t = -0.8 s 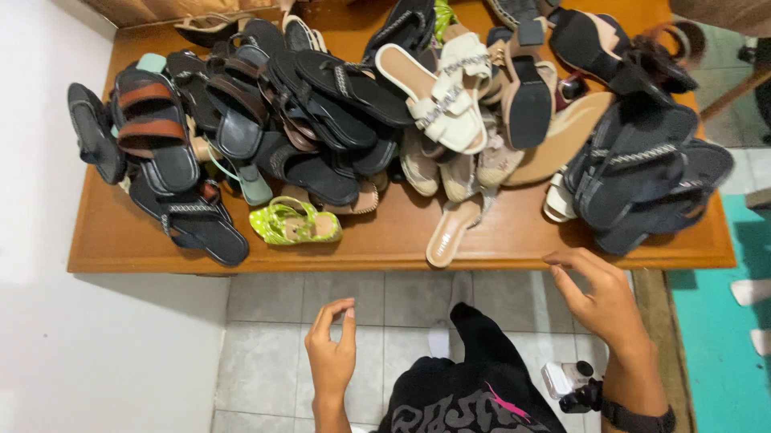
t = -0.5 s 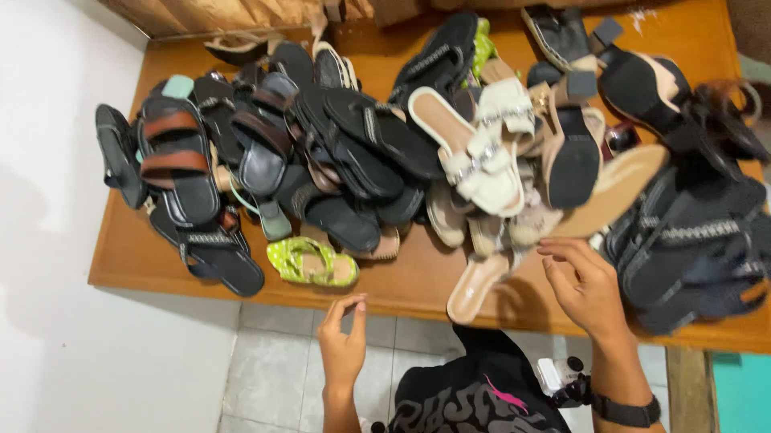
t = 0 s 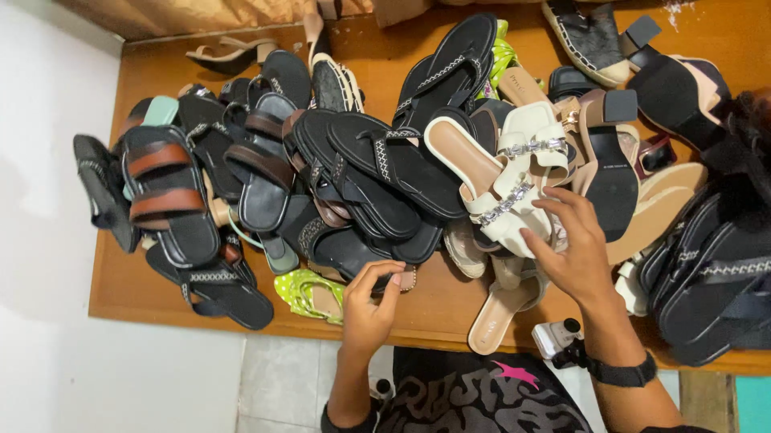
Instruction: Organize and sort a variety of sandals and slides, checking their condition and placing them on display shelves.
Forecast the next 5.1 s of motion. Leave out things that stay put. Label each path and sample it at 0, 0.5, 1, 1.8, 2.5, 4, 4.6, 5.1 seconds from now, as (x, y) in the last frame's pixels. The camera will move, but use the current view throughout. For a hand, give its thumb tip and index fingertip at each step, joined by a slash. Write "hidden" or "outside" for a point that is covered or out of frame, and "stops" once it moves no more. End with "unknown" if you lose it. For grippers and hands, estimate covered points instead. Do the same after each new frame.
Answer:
white rhinestone slide sandal: (488, 188) (487, 176) (465, 197) (372, 243) (380, 230) (386, 226) (383, 248) (417, 266)
white rhinestone slide sandal: (532, 147) (532, 147) (532, 147) (543, 179) (577, 176) (452, 243) (451, 256) (481, 286)
left hand: (396, 275)/(397, 269) (357, 278)/(361, 271) (355, 263)/(363, 234) (354, 287)/(378, 253) (349, 268)/(380, 236) (344, 274)/(359, 225) (305, 236)/(328, 219) (352, 248)/(376, 239)
right hand: (528, 231)/(537, 206) (487, 237)/(525, 190) (479, 272)/(521, 244) (540, 183)/(565, 156) (569, 135)/(598, 107) (471, 271)/(481, 243) (467, 285)/(483, 255) (505, 326)/(519, 298)

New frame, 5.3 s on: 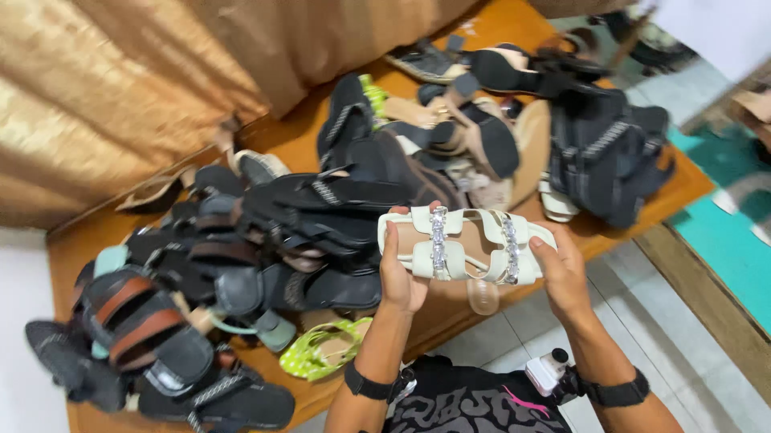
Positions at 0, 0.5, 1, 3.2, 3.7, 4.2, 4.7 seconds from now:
white rhinestone slide sandal: (442, 243) outside outside hidden hidden hidden hidden
white rhinestone slide sandal: (500, 248) outside outside hidden hidden hidden hidden
left hand: (388, 221)/(406, 208) (733, 283)/(730, 249) outside unknown
right hand: (535, 239)/(527, 225) outside outside unknown

